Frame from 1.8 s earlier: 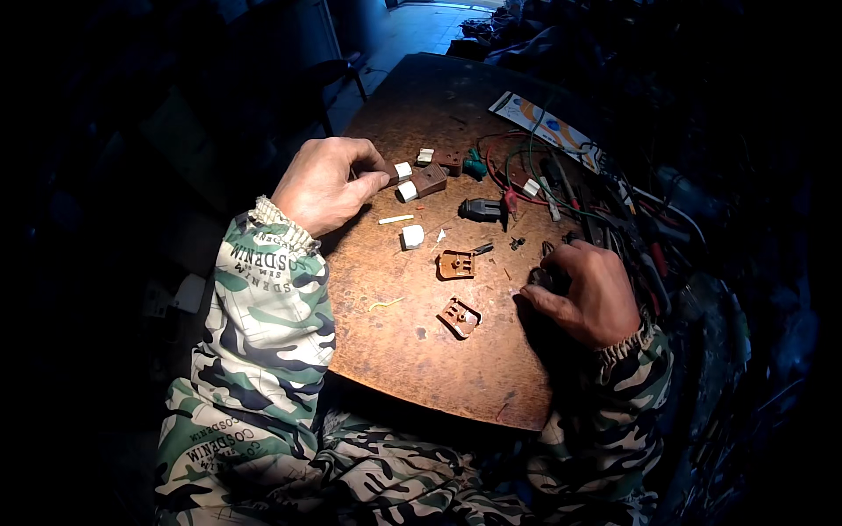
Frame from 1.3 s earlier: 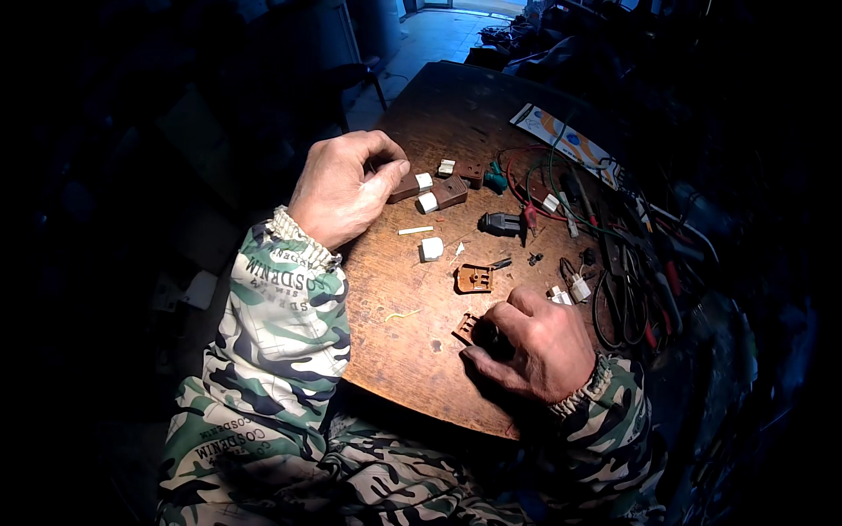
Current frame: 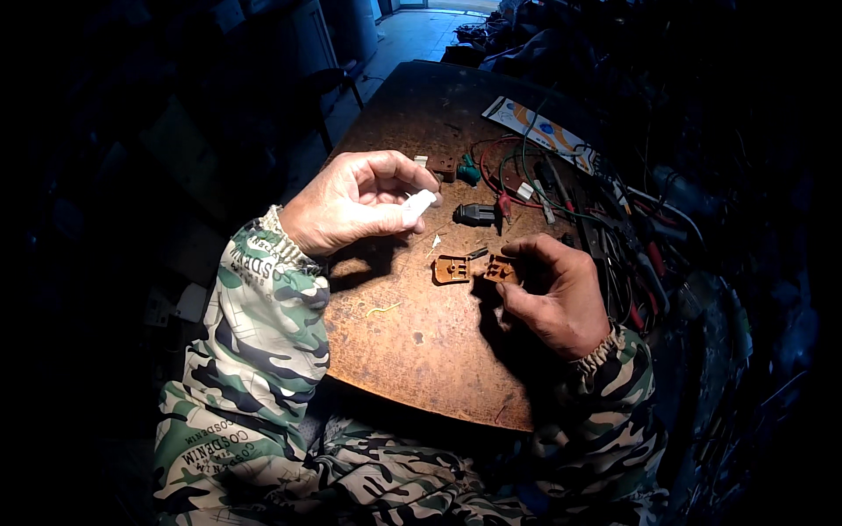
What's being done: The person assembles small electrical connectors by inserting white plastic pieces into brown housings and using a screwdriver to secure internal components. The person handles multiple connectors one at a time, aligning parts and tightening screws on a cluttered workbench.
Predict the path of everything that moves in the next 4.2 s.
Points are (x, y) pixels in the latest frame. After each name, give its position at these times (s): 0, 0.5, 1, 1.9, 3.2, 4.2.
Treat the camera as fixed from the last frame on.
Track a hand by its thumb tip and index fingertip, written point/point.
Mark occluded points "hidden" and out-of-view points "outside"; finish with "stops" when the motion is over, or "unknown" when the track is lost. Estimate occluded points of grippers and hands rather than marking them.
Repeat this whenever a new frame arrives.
white plastic connector insert: (418, 205) (420, 193) hidden hidden (472, 225) (487, 257)
brown connector housing half: (501, 271) (460, 338) stops
brass contact with short wire: hidden hidden (545, 253) (502, 243) (510, 247) (501, 258)
left hand: (419, 209)/(431, 182) (417, 186)/(425, 184) (448, 203)/(441, 224) (478, 214)/(463, 247) (461, 203)/(487, 215) (487, 264)/(501, 249)
right hand: (504, 286)/(504, 257) (493, 319)/(508, 298) (558, 267)/(576, 252) (509, 270)/(524, 232) (514, 260)/(509, 242) (504, 271)/(508, 249)

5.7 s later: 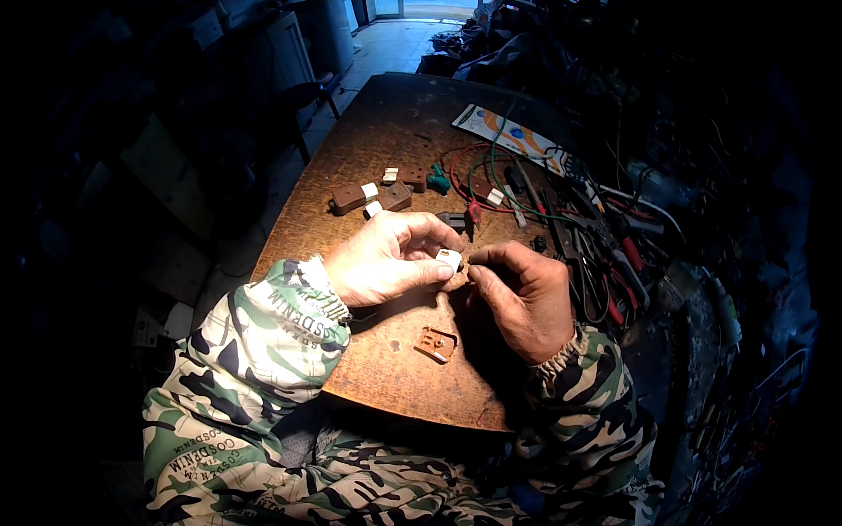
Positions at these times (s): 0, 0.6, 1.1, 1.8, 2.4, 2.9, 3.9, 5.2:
white plastic connector insert: (449, 259) (429, 217) (424, 197) (445, 236) (450, 243) (456, 247) (460, 246) (416, 194)
brass contact with short wire: (464, 267) (451, 226) (439, 192) (466, 230) hidden hidden hidden hidden
left hand: (453, 269)/(463, 248) (429, 216)/(431, 203) (414, 192)/(425, 185) (432, 228)/(448, 223) (438, 235)/(452, 230) (446, 241)/(456, 233) (450, 243)/(460, 232) (406, 187)/(420, 182)
right hand: (477, 271)/(473, 263) (505, 248)/(507, 236) (487, 278)/(480, 264) (483, 267)/(482, 257) (486, 264)/(512, 203) (483, 270)/(498, 212) (478, 265)/(498, 212) (459, 331)/(473, 304)

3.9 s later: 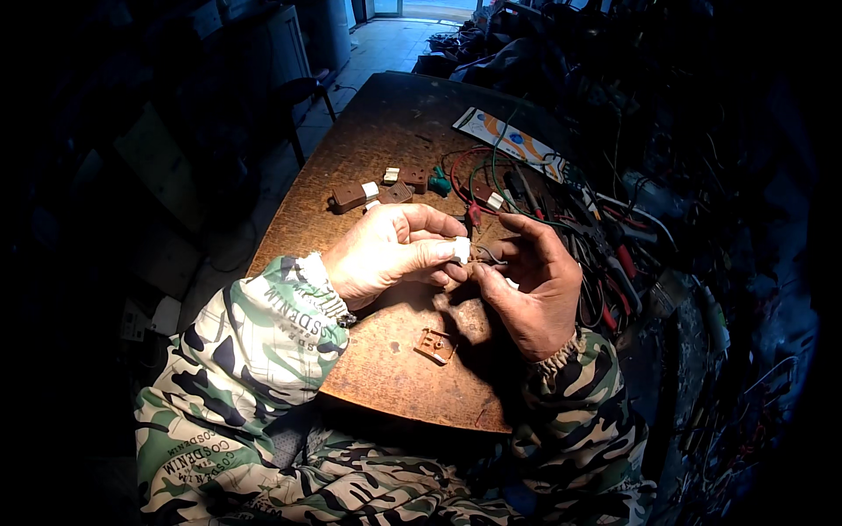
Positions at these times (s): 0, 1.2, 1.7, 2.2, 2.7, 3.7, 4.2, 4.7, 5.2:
white plastic connector insert: (462, 249) (419, 195) (438, 217) (451, 247) stops
brown connector housing half: (435, 346) (432, 345) (450, 317) (488, 254) (481, 261) (475, 262) (471, 263) stops
left hand: (453, 245)/(461, 235) (410, 187)/(423, 183) (426, 207)/(437, 203) (438, 237)/(453, 230) (445, 243)/(457, 235) stops
right hand: (479, 268)/(500, 216) (458, 333)/(471, 307) (462, 333)/(470, 319) (494, 264)/(481, 249) (497, 259)/(479, 241) (493, 261)/(471, 245) (489, 262)/(469, 245) (464, 284)/(473, 244) (467, 280)/(473, 243)

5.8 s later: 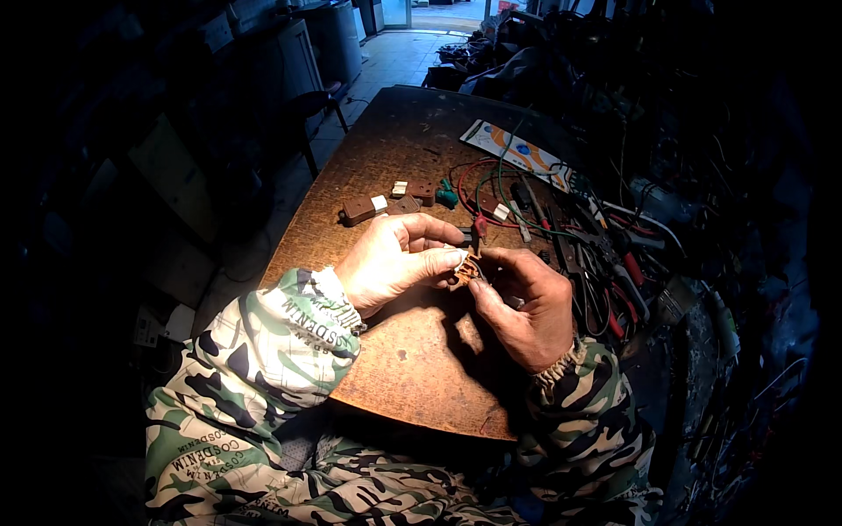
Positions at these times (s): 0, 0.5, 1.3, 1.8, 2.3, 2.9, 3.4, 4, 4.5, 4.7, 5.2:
white plastic connector insert: (459, 256) (462, 263) (457, 258) (456, 254) hidden hidden (419, 229) (444, 262) (448, 262) stops
brown connector housing half: (467, 271) (471, 276) (479, 276) (474, 271) (473, 275) (414, 204) (434, 246) hidden hidden hidden hidden
brown connector housing half: hidden hidden hidden hidden hidden (433, 282) (484, 260) (464, 270) (457, 268) (468, 267) (467, 271)
left hand: (458, 255)/(460, 239) (462, 266)/(464, 249) (460, 264)/(461, 245) (458, 257)/(467, 259) (460, 264)/(461, 262) (399, 185)/(405, 195) (417, 213)/(425, 235) (448, 245)/(450, 267) (449, 256)/(447, 271) (461, 257)/(457, 271) (453, 248)/(450, 270)
right hand: (474, 286)/(485, 253) (479, 291)/(487, 274) (478, 286)/(492, 245) (472, 290)/(483, 252) (482, 275)/(478, 260) (443, 293)/(441, 263) (480, 273)/(485, 249) (479, 286)/(482, 265) (487, 286)/(472, 262) (493, 293)/(478, 267) (472, 291)/(475, 263)

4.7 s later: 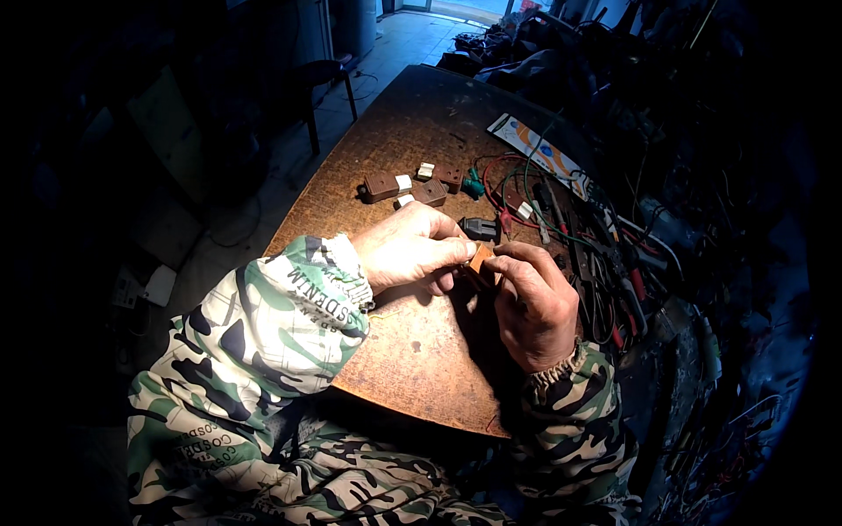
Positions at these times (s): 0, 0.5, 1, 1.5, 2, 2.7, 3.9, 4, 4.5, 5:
white plastic connector insert: (462, 251) (465, 251) (471, 253) (470, 257) (467, 244) (459, 245) (486, 264) (489, 273) (502, 277) (501, 274)
brown connector housing half: (483, 259) (481, 264) (482, 265) (482, 268) (496, 259) (480, 265) (493, 278) (492, 279) (488, 284) (484, 290)
left hand: (475, 248)/(465, 261) (469, 237)/(460, 260) (471, 240)/(462, 257) (474, 249)/(467, 258) (473, 262)/(479, 243) (475, 248)/(467, 265) (479, 252)/(486, 251) (481, 263)/(487, 260) (484, 264)/(498, 266) (489, 273)/(498, 263)
right hand: (504, 289)/(495, 261) (484, 285)/(493, 256) (484, 284)/(496, 250) (481, 288)/(485, 256) (491, 279)/(497, 251) (490, 286)/(495, 270) (478, 289)/(477, 257) (476, 292)/(474, 262) (479, 295)/(473, 262) (477, 301)/(470, 269)

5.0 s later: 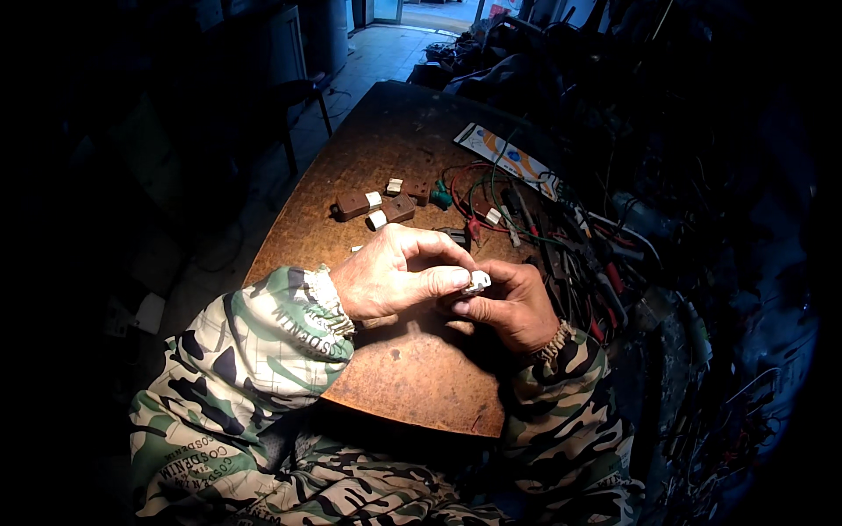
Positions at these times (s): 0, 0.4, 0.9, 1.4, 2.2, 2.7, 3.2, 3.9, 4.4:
white plastic connector insert: (478, 280) (468, 275) (462, 270) (460, 266) (418, 295) (427, 278) (429, 283) (431, 285) (439, 289)
brown connector housing half: (462, 296) (459, 300) (466, 300) (462, 294) (434, 313) (442, 300) (448, 300) hidden hidden
left hand: (464, 279)/(473, 270) (460, 265)/(473, 268) (459, 262)/(459, 264) (456, 259)/(461, 257) unknown
right hand: (457, 307)/(449, 277) (465, 306)/(439, 287) (482, 292)/(442, 279) (476, 287)/(444, 273) (447, 315)/(422, 305) (440, 312)/(425, 299) (431, 313)/(433, 285) (448, 294)/(441, 282) (448, 296)/(444, 285)

